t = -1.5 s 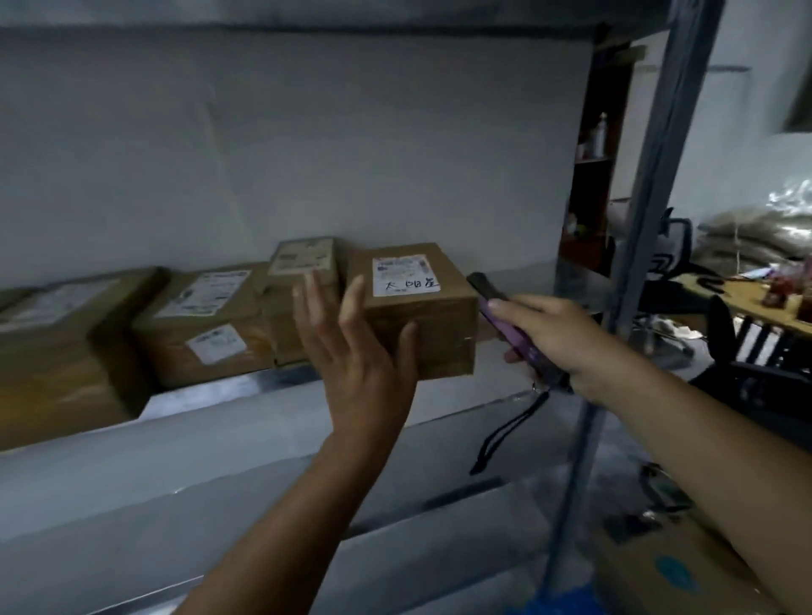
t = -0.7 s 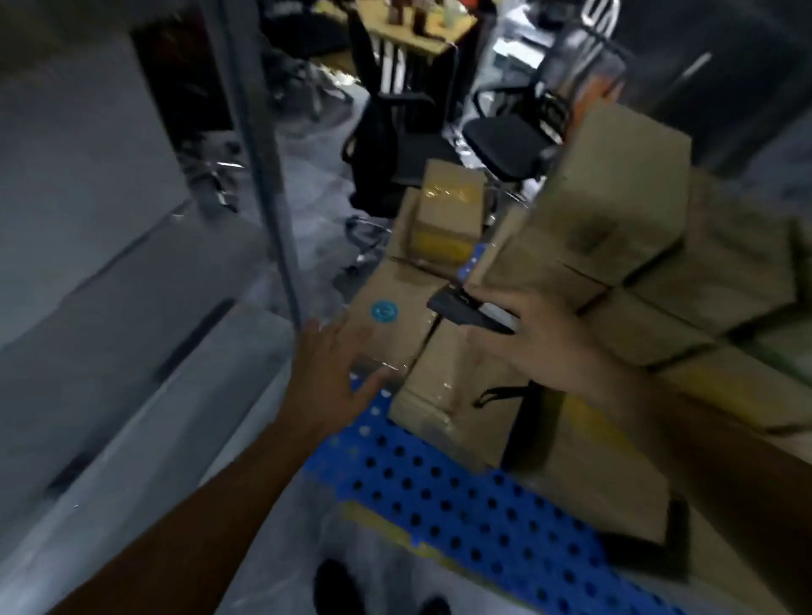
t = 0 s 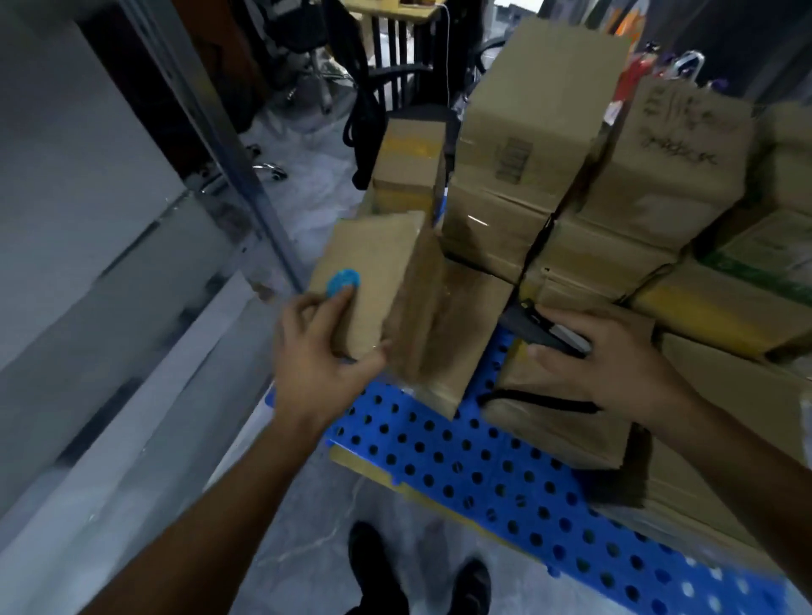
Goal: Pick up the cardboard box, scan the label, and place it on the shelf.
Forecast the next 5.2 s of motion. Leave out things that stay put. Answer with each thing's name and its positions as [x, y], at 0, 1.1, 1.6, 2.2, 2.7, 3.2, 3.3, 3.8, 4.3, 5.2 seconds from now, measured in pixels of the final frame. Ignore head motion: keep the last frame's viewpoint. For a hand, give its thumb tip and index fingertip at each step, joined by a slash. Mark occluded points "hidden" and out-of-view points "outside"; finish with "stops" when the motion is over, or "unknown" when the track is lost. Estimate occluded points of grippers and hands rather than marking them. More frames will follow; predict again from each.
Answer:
handheld barcode scanner: [552, 332] [524, 330] [540, 296] [528, 287] [484, 264] [458, 260] [446, 253] outside outside [145, 48]
cardboard box with blue and white label marked 512: [378, 292] [436, 307] [438, 301] [401, 273] [241, 293] [226, 291] [206, 285] outside outside outside
left hand: [383, 344]/[350, 290] [396, 327]/[387, 293] [435, 365]/[403, 300] [410, 353]/[369, 294] [275, 375]/[205, 305] [257, 374]/[195, 304] [246, 368]/[172, 308] outside unknown
right hand: [533, 348]/[536, 301] [510, 347]/[495, 296] [528, 306]/[507, 256] [516, 307]/[487, 258] [477, 291]/[438, 234] [452, 281]/[414, 237] [440, 275]/[403, 226] outside outside [120, 58]/[122, 21]

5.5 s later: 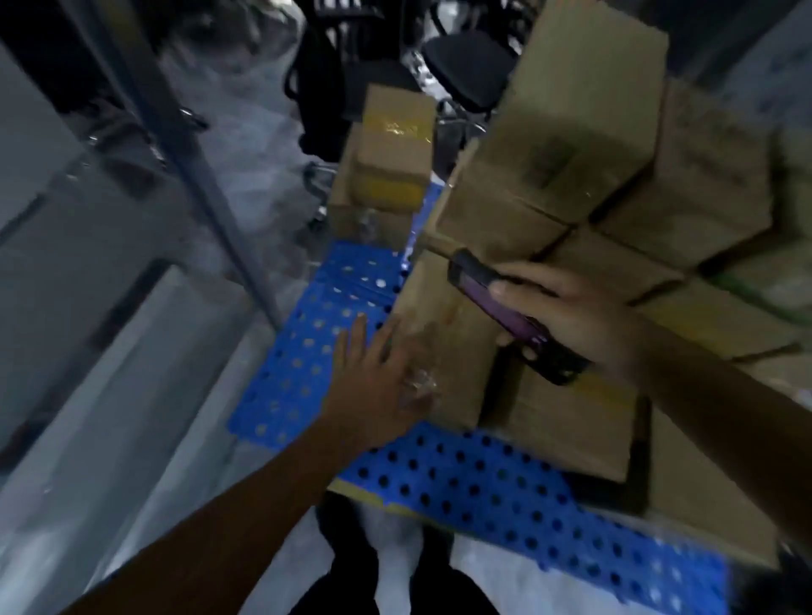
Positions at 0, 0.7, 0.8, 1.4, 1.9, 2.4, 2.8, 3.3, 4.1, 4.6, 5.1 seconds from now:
handheld barcode scanner: [510, 313] [595, 427] [595, 437] [568, 437] [493, 421] [432, 353] [428, 329] [451, 301] hidden outside outside
flat cardboard box with clear tape: [441, 340] [419, 400] [426, 408] [385, 420] [338, 415] [281, 389] [271, 350] [279, 328] hidden hidden hidden
left hand: [439, 393]/[407, 337] [447, 489]/[437, 407] [442, 487]/[423, 409] [443, 516]/[369, 451] [398, 506]/[358, 429] [275, 500]/[199, 416] [267, 472]/[200, 389] [278, 444]/[214, 364] unknown
right hand: [488, 292]/[474, 267] [592, 457]/[557, 381] [604, 473]/[554, 387] [568, 479]/[537, 393] [485, 456]/[468, 380] [421, 393]/[396, 295] [423, 361]/[395, 279] [446, 330]/[423, 259] unknown

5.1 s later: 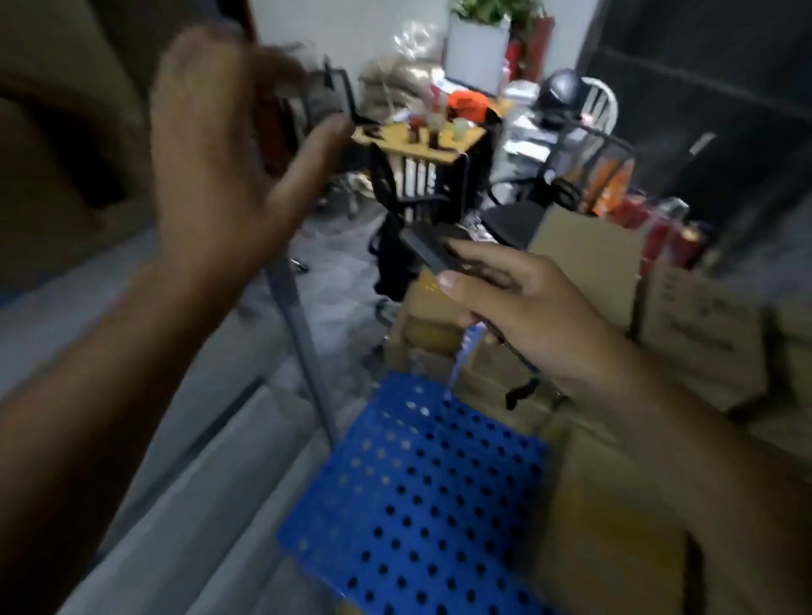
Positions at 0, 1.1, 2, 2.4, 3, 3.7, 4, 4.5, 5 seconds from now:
handheld barcode scanner: [450, 262] outside [569, 613] [551, 598] [554, 613] hidden hidden hidden hidden
cardboard box with yellow tape stripe: [609, 526] [556, 591] [470, 547] [466, 542] outside hidden hidden hidden hidden
left hand: [332, 122]/[289, 97] outside outside/[448, 569] outside/[443, 570] outside unknown
right hand: [443, 281]/[442, 247] outside outside/[550, 552] outside/[528, 546] outside/[532, 563] unknown

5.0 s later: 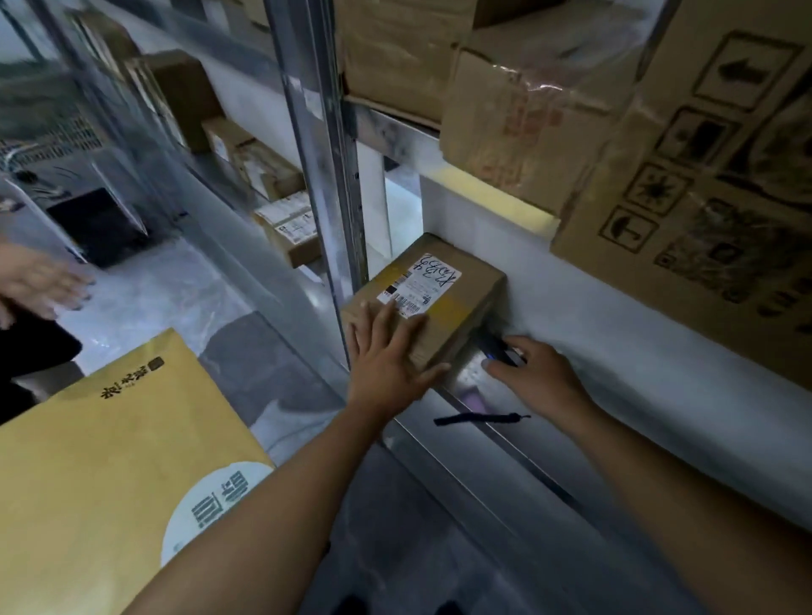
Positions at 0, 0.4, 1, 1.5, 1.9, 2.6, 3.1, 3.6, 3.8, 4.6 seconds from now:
handheld barcode scanner: [504, 351] [577, 455] hidden hidden hidden hidden hidden hidden hidden hidden
cardboard box with yellow tape stripe: [425, 302] [417, 320] stops
left hand: [445, 365]/[419, 313] [487, 400]/[467, 335] unknown
right hand: [486, 362]/[492, 347] [559, 470]/[584, 429] unknown

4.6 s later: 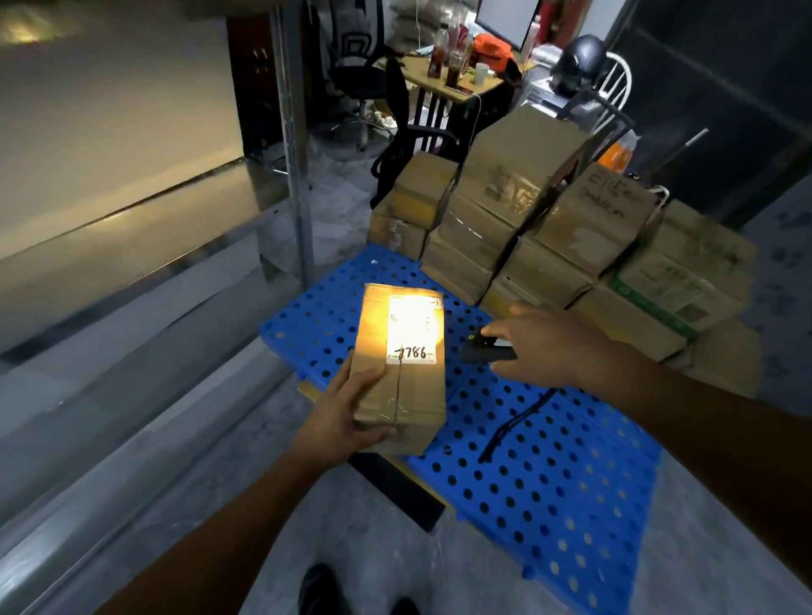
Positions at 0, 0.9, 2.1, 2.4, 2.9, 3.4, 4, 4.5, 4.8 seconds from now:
handheld barcode scanner: [490, 349] [305, 464] hidden hidden hidden [153, 549] [428, 360] [439, 290] [443, 298]
long cardboard box with red-topped numbered label: [400, 364] [202, 506] hidden hidden hidden hidden hidden hidden hidden
small cardboard box with yellow tape: [422, 189] [422, 189] [422, 189] [422, 189] [422, 189] [422, 189] [422, 189] [426, 174] [404, 183]
left hand: [393, 433]/[384, 364] outside/[144, 571] unknown
right hand: [487, 361]/[476, 327] [298, 500]/[289, 441] unknown

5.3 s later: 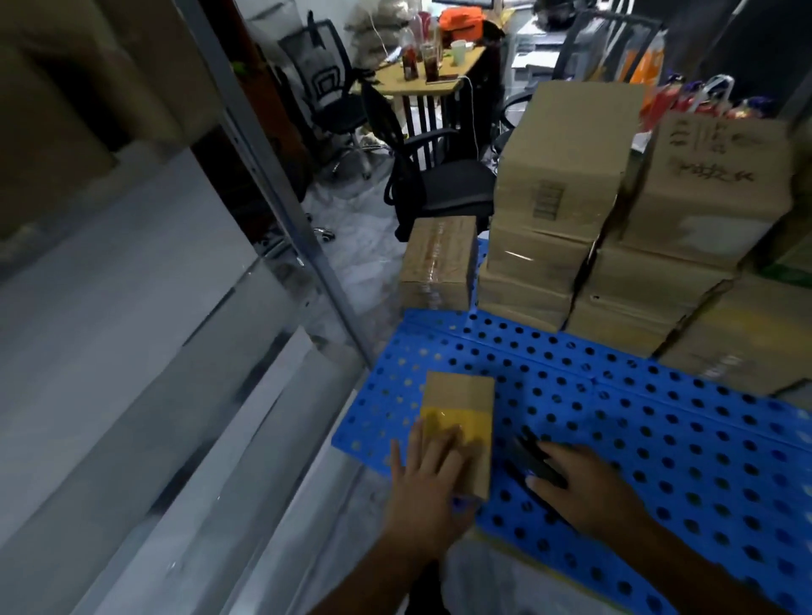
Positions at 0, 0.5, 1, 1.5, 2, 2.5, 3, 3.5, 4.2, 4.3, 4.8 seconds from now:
handheld barcode scanner: [538, 463] [522, 452] [499, 445] [492, 451] [524, 455] [246, 577] outside outside outside outside outside
small cardboard box with yellow tape: [457, 431] [451, 434] [421, 423] [421, 419] [423, 444] outside hidden hidden hidden hidden hidden
left hand: [479, 502]/[475, 444] [456, 500]/[430, 425] [430, 486]/[398, 404] [444, 485]/[397, 404] [442, 501]/[392, 419] outside unknown
right hand: [524, 470]/[530, 449] [506, 460]/[518, 423] [484, 456]/[501, 415] [485, 472]/[487, 420] [520, 471]/[517, 425] outside/[234, 553] outside outside outside outside outside

